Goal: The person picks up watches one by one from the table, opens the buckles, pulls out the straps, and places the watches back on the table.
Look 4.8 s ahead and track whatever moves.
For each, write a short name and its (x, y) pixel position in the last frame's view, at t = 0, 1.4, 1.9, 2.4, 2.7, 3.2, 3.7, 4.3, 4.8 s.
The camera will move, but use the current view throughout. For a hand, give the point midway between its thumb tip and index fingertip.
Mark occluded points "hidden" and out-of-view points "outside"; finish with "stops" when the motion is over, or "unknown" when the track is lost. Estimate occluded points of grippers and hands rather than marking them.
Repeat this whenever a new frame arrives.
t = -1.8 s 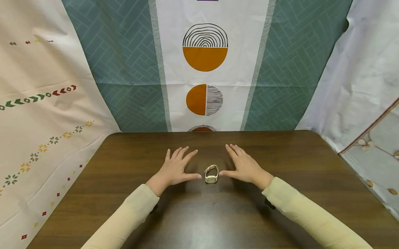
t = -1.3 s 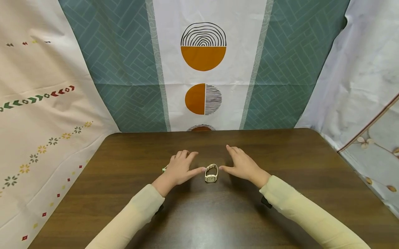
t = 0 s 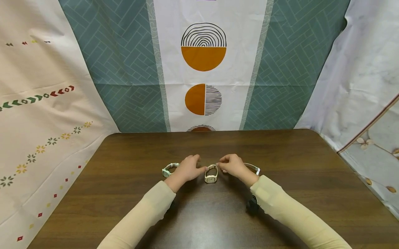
left hand: (202, 165) (204, 173) stops
right hand: (217, 164) (211, 173) (212, 172) (211, 171) (210, 171) (209, 167) stops

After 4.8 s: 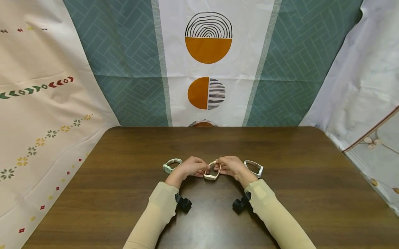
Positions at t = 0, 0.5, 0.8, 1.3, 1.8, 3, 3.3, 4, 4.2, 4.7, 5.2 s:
left hand: (207, 169) (206, 169) (207, 170) (207, 169) (208, 165) (209, 161) (210, 162) (211, 161) (210, 160) (214, 165) (214, 166)

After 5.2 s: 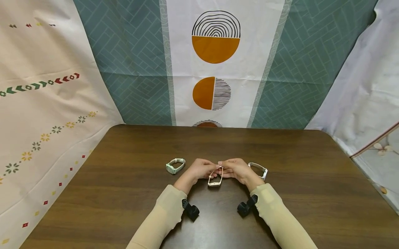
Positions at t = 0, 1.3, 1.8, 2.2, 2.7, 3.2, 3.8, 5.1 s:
right hand: (217, 166) (216, 165) (217, 162) (218, 160) stops

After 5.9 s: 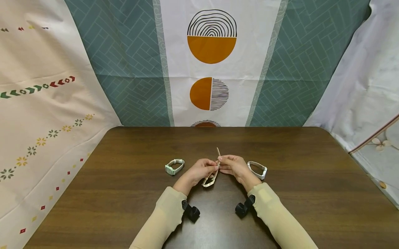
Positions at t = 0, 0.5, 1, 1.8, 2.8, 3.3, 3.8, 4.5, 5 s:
left hand: (216, 169) (215, 168) (212, 165) (211, 163) (210, 161) (211, 160) (208, 158) (205, 157) (203, 155)

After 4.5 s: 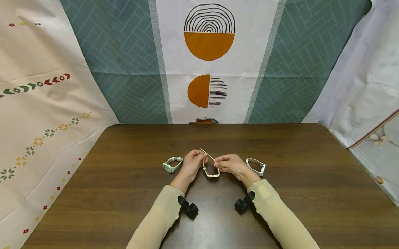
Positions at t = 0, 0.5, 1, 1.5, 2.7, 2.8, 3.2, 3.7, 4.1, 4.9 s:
cream wristwatch: (211, 168) (208, 168) (209, 168) (205, 171) (201, 175) (200, 175) (199, 178) (198, 179) stops
left hand: (203, 155) (201, 153) (200, 152) (193, 149) (200, 151) (201, 152) (201, 155) (202, 157) (202, 158) (201, 153)

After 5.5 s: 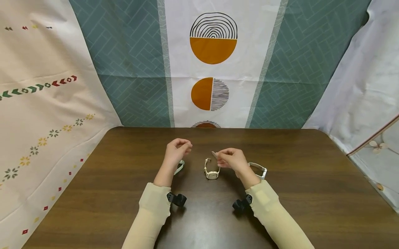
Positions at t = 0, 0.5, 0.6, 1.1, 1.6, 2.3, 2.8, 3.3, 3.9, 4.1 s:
mint green wristwatch: (180, 167) (180, 167) (180, 167) (180, 167) (180, 167) (177, 168) (179, 163) (188, 164) (197, 167) (199, 168)
left hand: (189, 143) (177, 145) (174, 145) (168, 153) (170, 161) (172, 164) (174, 157) (184, 157) (193, 161) (194, 161)
right hand: (215, 155) (200, 157) (197, 157) (186, 160) (184, 166) (182, 168) (184, 161) (191, 153) (195, 160) (197, 160)

